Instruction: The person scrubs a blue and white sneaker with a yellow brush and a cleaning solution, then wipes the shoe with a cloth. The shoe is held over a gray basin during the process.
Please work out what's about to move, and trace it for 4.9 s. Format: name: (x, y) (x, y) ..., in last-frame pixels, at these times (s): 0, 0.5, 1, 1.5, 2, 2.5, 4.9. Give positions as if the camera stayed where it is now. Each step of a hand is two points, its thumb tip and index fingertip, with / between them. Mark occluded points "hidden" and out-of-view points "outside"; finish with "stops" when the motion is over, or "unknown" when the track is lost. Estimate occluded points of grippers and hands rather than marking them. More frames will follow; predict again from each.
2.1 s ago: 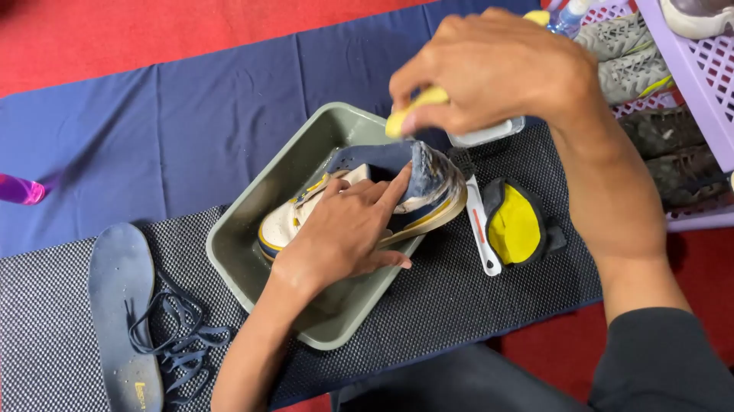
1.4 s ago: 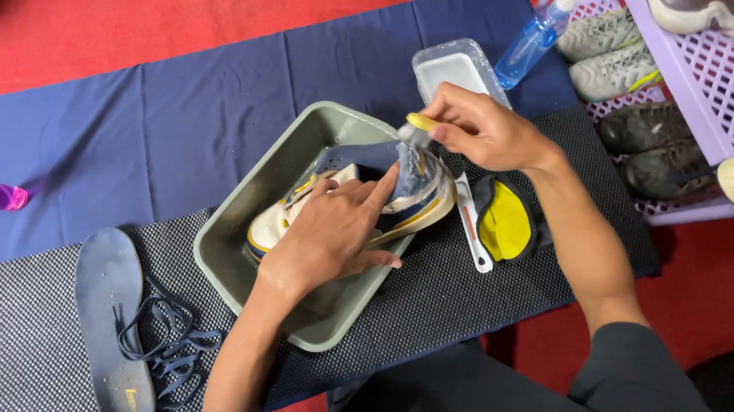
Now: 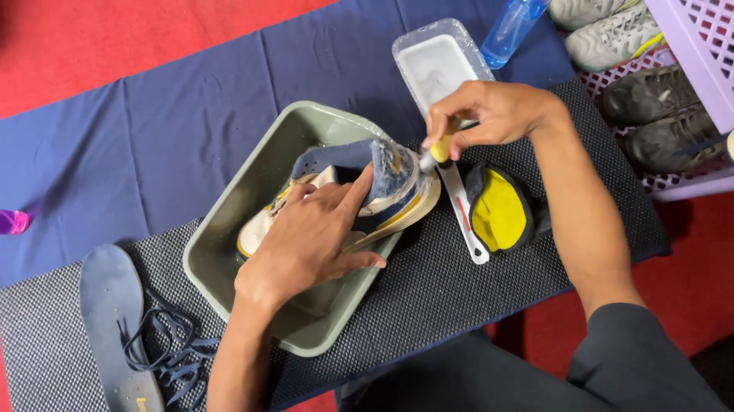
yellow brush: (440, 147) (450, 158) (486, 130) (487, 143) (491, 147) (477, 155) (479, 140)
right hand: (450, 156)/(433, 152) (455, 172)/(447, 166) (459, 167)/(455, 155) (453, 184)/(450, 170) (458, 187)/(452, 170) (442, 197)/(438, 190) (445, 170)/(430, 164)

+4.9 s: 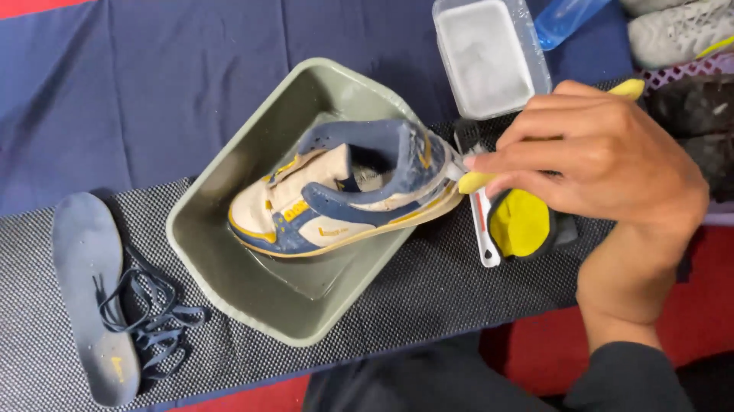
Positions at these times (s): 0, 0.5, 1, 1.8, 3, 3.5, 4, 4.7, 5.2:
yellow brush: (533, 147) (543, 146) (492, 186) (517, 146) (439, 112) (438, 105) (469, 127) (488, 139) (484, 146)
right hand: (483, 175)/(468, 166) (485, 190)/(474, 167) (466, 190)/(450, 210) (469, 179)/(453, 183) (448, 118)/(431, 106) (443, 116)/(440, 115) (468, 138)/(455, 127) (475, 154)/(457, 144) (487, 177)/(470, 166)

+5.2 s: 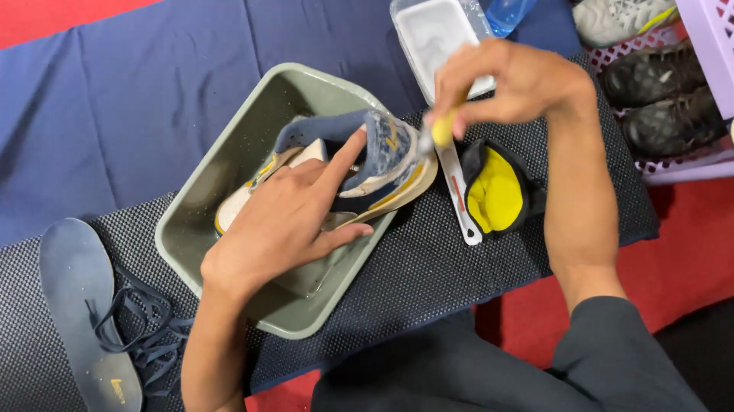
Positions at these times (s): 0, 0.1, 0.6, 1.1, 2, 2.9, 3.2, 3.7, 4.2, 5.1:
yellow brush: (446, 122) (450, 138) (466, 121) (462, 137) (465, 148) (453, 139) (457, 113) (449, 121) (418, 124) (444, 129)
right hand: (452, 150)/(436, 143) (449, 150)/(432, 140) (457, 156)/(439, 143) (452, 181)/(431, 168) (426, 176)/(426, 176) (412, 162)/(403, 169) (405, 154)/(389, 152) (393, 146)/(384, 142) (402, 119)/(387, 106) (431, 144)/(415, 129)

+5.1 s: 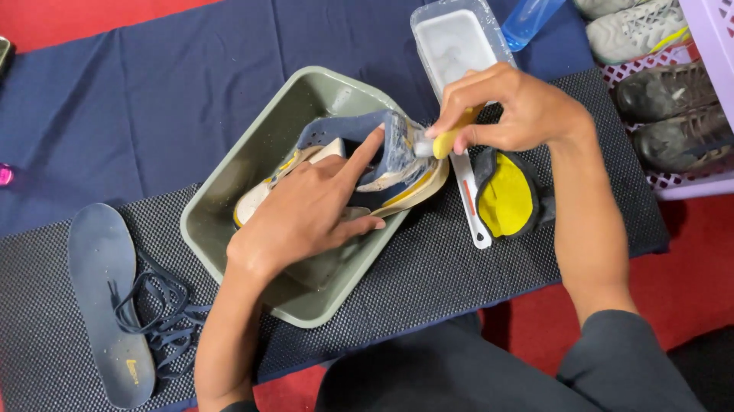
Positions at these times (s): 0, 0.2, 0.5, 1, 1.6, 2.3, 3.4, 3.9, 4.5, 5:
yellow brush: (458, 129) (466, 142) (481, 134) (477, 140) (541, 49) (498, 74) (482, 59) (475, 58) (502, 69) (498, 69)
left hand: (381, 224)/(380, 128) (380, 224)/(380, 127) (381, 223)/(380, 127) (382, 224)/(380, 127) (380, 225)/(379, 129) (382, 208)/(379, 131) (376, 197)/(380, 132) stops
right hand: (445, 143)/(430, 129) (456, 164)/(440, 149) (462, 177)/(442, 160) (448, 183)/(436, 161) (520, 65)/(531, 50) (511, 84)/(510, 76) (496, 65)/(491, 70) (492, 65)/(485, 75) (513, 74)/(513, 67) (508, 71)/(508, 66)

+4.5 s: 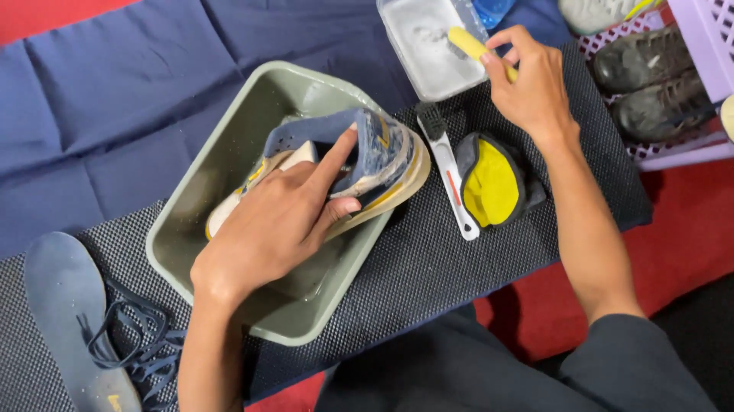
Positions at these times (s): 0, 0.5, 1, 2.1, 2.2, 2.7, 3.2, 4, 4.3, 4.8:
yellow brush: (479, 53) (475, 53) (477, 64) (458, 48) stops
blue and white sneaker: (321, 177) (323, 179) (320, 180) (328, 194) (323, 193) (317, 196) (316, 191) (308, 188) (305, 181) (304, 188)
gray and yellow cloth mitt: (494, 181) (494, 181) (494, 181) (496, 99) (401, 117) (406, 148) (422, 172) (440, 124) (407, 143) (422, 194)
left hand: (357, 204)/(355, 132) (355, 201)/(356, 132) (336, 183)/(350, 130) (341, 142)/(331, 102) (341, 142)/(324, 89) (355, 130)/(318, 86) (341, 141)/(318, 85) (338, 150)/(331, 85) (349, 152)/(338, 87) (347, 149)/(339, 84)
right hand: (491, 56)/(490, 49) (485, 53)/(485, 48) (491, 66)/(500, 56) (481, 105)/(484, 66) (425, 123)/(414, 74) (395, 168)/(395, 132) (422, 214)/(416, 173) (439, 132)/(434, 107) (415, 159)/(412, 133) (413, 237)/(407, 196)

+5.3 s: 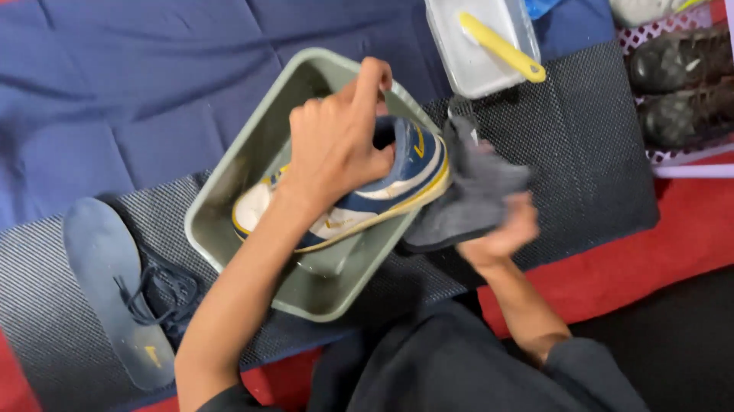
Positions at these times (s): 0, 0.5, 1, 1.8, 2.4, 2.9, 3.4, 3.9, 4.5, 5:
blue and white sneaker: (344, 190) (338, 192) (339, 191) (344, 192) (352, 187) (354, 189) (355, 188) stops
gray and yellow cloth mitt: (468, 192) (424, 158) (431, 158) (431, 164) (464, 171) (432, 185) (498, 152) (453, 182) (459, 132) (546, 171)
left hand: (382, 151)/(379, 94) (367, 151)/(380, 85) (373, 152)/(380, 81) (384, 142)/(377, 86) (392, 139)/(379, 86) (383, 145)/(379, 86) (400, 134)/(379, 84) (393, 139)/(379, 84) (382, 147)/(378, 84) (384, 145)/(382, 86)
right hand: (500, 208)/(470, 171) (405, 173)/(411, 122) (427, 196)/(416, 155) (413, 203)/(407, 172) (468, 192)/(454, 153) (421, 219)/(413, 201) (507, 159)/(506, 135) (445, 220)/(432, 196) (481, 133)/(463, 96) (571, 158)/(571, 128)

